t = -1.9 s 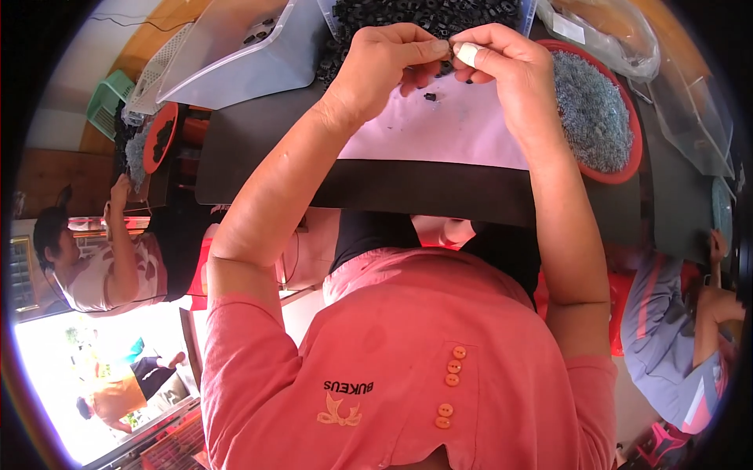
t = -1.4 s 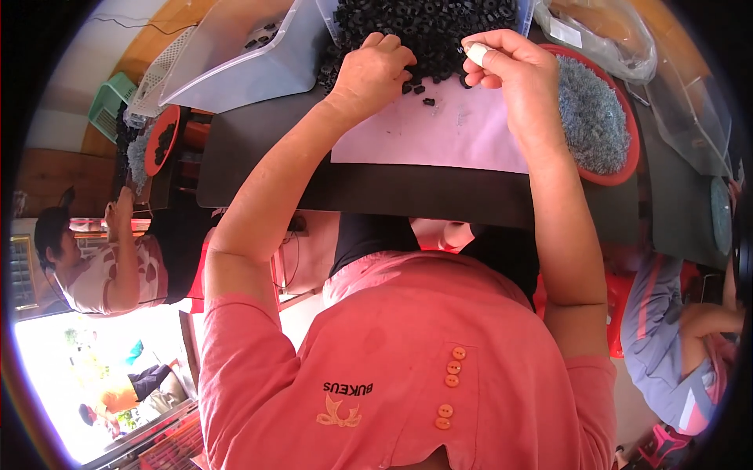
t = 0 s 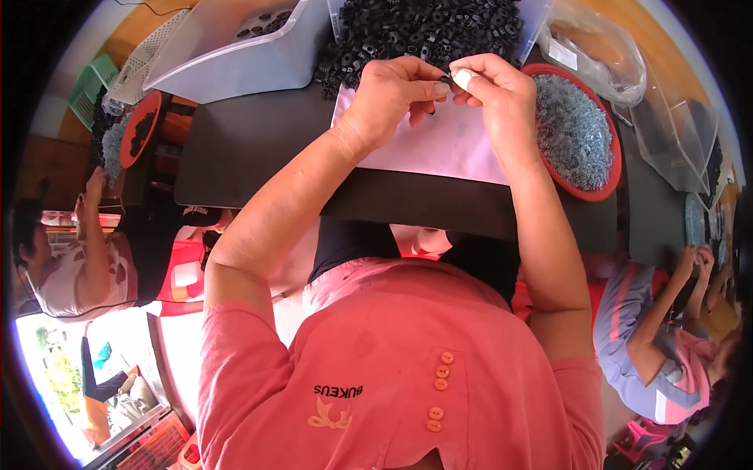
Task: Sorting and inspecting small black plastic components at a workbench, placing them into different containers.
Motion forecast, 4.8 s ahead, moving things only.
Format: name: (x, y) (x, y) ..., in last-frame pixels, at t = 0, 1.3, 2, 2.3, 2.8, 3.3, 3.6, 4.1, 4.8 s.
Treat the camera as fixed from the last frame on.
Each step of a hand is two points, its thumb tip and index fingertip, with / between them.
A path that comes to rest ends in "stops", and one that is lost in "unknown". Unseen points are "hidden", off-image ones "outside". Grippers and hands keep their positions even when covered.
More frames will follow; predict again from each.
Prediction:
small black plastic part: (446, 81) hidden hidden hidden (454, 65) (458, 70) (462, 71) stops
left hand: (442, 84)/(443, 83) (417, 65)/(415, 68) (428, 48)/(435, 54) (430, 55)/(434, 60) (450, 66)/(451, 64) (457, 73)/(456, 69) (456, 73)/(456, 70) (460, 82)/(457, 79) (455, 82)/(452, 78)
right hand: (460, 74)/(452, 69) (438, 113)/(436, 107) (432, 100)/(427, 93) (425, 107)/(421, 99) (484, 66)/(478, 63) (474, 68)/(464, 65) (475, 72)/(463, 66) (474, 78)/(468, 70) (471, 87)/(467, 73)

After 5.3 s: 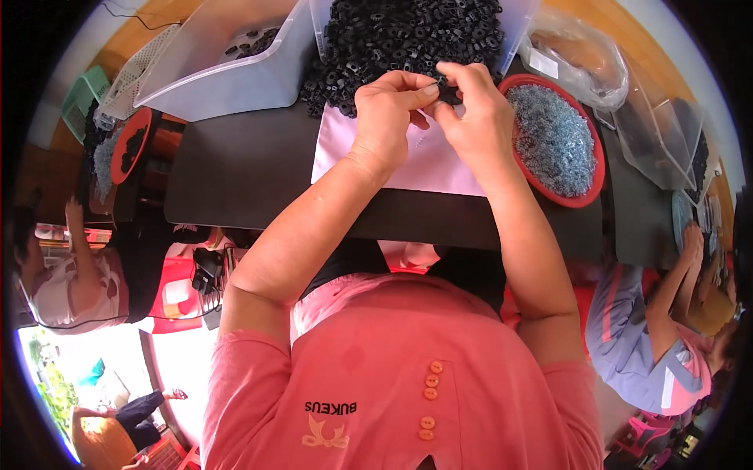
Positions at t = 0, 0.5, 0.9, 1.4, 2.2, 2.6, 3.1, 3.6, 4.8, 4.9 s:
left hand: (430, 87)/(430, 85) (432, 87)/(433, 95) (428, 74)/(432, 87) (434, 82)/(430, 96) (436, 86)/(439, 97) (413, 68)/(420, 74) (303, 37)/(304, 33) (419, 123)/(410, 122) (444, 112)/(443, 103) (444, 118)/(439, 110)
right hand: (440, 100)/(444, 69) (437, 102)/(444, 85) (434, 91)/(444, 68) (431, 98)/(446, 79) (439, 100)/(448, 81) (424, 94)/(441, 61) (500, 64)/(502, 51) (483, 72)/(480, 60) (507, 65)/(506, 59) (509, 65)/(507, 59)

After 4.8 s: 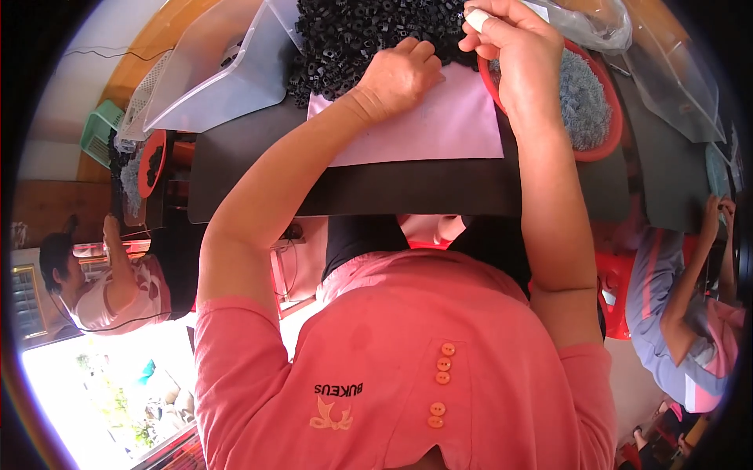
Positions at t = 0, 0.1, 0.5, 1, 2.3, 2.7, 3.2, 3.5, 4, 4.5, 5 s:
small black plastic part: hidden hidden hidden (417, 60) (351, 27) (357, 30) (356, 30) (367, 35) (389, 41) (396, 52) (395, 53)
left hand: (434, 79)/(430, 70) (435, 85)/(428, 78) (429, 81)/(427, 74) (407, 58)/(412, 59) (341, 32)/(355, 22) (349, 32)/(361, 25) (345, 35)/(351, 25) (359, 40)/(364, 30) (378, 45)/(391, 43) (388, 53)/(393, 53) (390, 56)/(391, 57)
right hand: (471, 14)/(468, 9) (474, 14)/(471, 8) (466, 21)/(462, 12) (428, 52)/(423, 49) (396, 85)/(386, 82) (395, 88)/(390, 86) (344, 88)/(339, 82) (356, 94)/(362, 92) (412, 28)/(407, 35) (403, 40)/(399, 49) (404, 47)/(397, 48)

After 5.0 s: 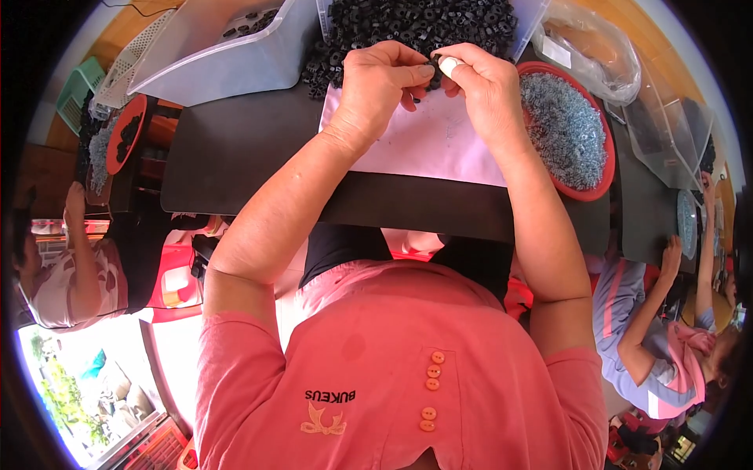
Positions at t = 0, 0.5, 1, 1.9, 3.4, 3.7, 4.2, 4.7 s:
left hand: (429, 68)/(428, 68) (430, 74)/(430, 74) (429, 81)/(427, 82) (424, 64)/(425, 67) (463, 35)/(458, 57) (430, 67)/(414, 57) (445, 70)/(441, 66) (449, 81)/(446, 74)
right hand: (447, 62)/(436, 61) (448, 68)/(443, 63) (443, 80)/(450, 81) (419, 83)/(440, 74) (492, 53)/(481, 48) (514, 49)/(506, 47) (486, 61)/(470, 58) (469, 73)/(461, 67)

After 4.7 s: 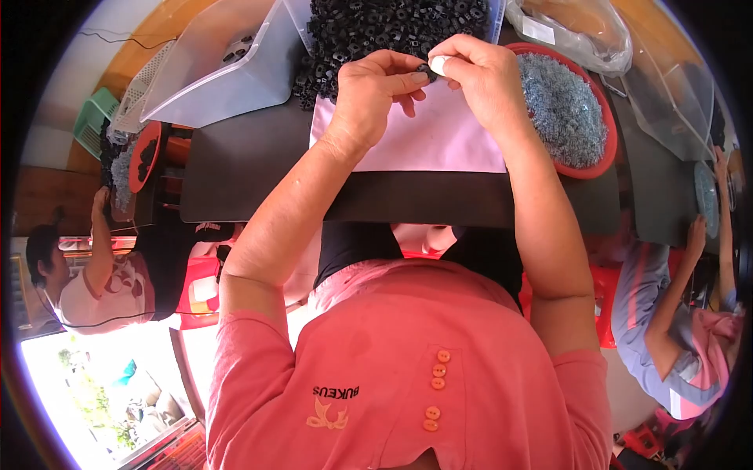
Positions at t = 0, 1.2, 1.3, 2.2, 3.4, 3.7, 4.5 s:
small black plastic part: (427, 72) (375, 49) (380, 51) (423, 73) (418, 75) stops
left hand: (423, 74)/(421, 68) (371, 51)/(372, 51) (374, 53)/(376, 53) (413, 73)/(416, 69) (412, 83)/(412, 80) (409, 84)/(408, 80) (409, 83)/(406, 75)
right hand: (442, 63)/(434, 58) (405, 89)/(405, 89) (406, 83)/(407, 82) (433, 65)/(432, 63) (431, 75)/(424, 67) (424, 80)/(422, 71) (423, 78)/(422, 74)

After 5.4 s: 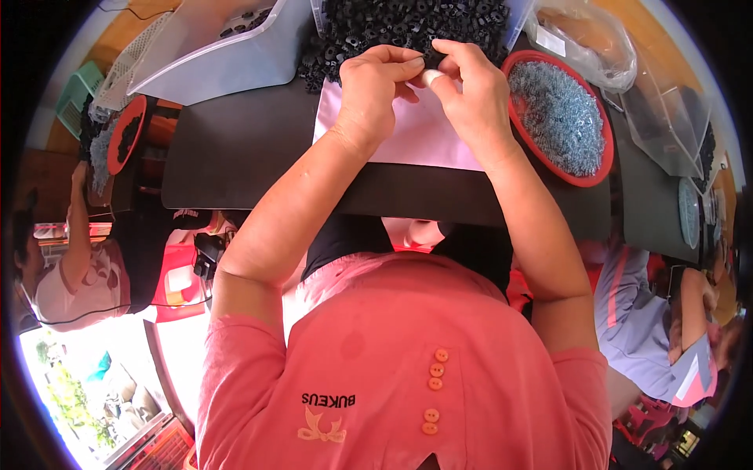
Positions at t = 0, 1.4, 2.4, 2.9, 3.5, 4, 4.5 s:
small black plastic part: (429, 59) (432, 68) (436, 63) (440, 74) hidden hidden hidden
left hand: (418, 59)/(419, 57) (423, 75)/(422, 69) (425, 58)/(429, 64) (432, 66)/(431, 76) outside (450, 91)/(444, 95) (443, 46)/(432, 58)
right hand: (432, 76)/(437, 51) (437, 74)/(443, 75) (424, 79)/(441, 58) (428, 85)/(439, 72) (492, 33)/(494, 19) (474, 63)/(467, 54) (492, 49)/(490, 41)

